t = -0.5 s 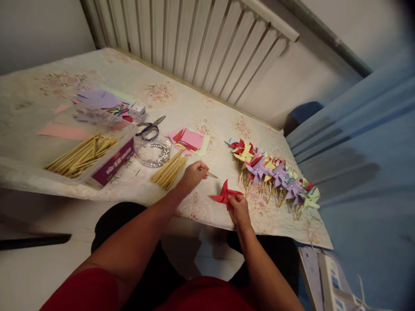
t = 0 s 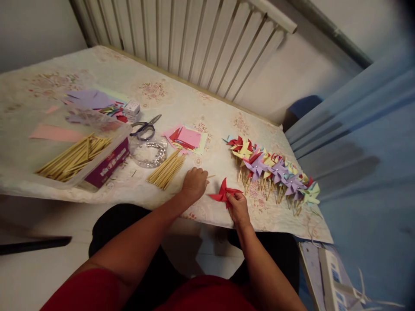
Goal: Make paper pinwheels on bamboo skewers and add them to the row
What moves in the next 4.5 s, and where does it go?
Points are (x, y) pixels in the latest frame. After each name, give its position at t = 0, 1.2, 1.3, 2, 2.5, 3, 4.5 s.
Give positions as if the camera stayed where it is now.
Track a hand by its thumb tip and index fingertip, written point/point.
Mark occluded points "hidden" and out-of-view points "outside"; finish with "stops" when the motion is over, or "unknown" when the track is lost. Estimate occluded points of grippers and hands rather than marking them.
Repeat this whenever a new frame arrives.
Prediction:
bamboo skewer: (207, 178) (201, 164) (200, 164) (200, 164) (199, 164) (200, 164) (203, 165)
left hand: (206, 181)/(205, 179) (205, 165)/(202, 163) (205, 164)/(202, 162) (205, 162)/(200, 165) (205, 163)/(200, 165) (205, 162)/(202, 164) (207, 167)/(208, 166)

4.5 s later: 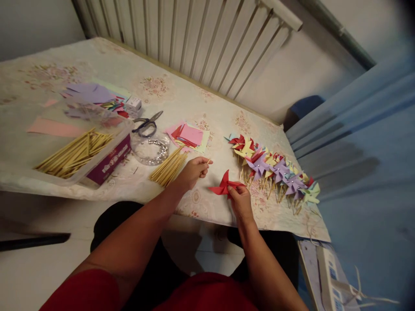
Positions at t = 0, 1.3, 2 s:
red paper pinwheel: (224, 186) (209, 170) (209, 170)
right hand: (228, 186)/(228, 186) (214, 170)/(212, 169) (215, 168)/(213, 169)

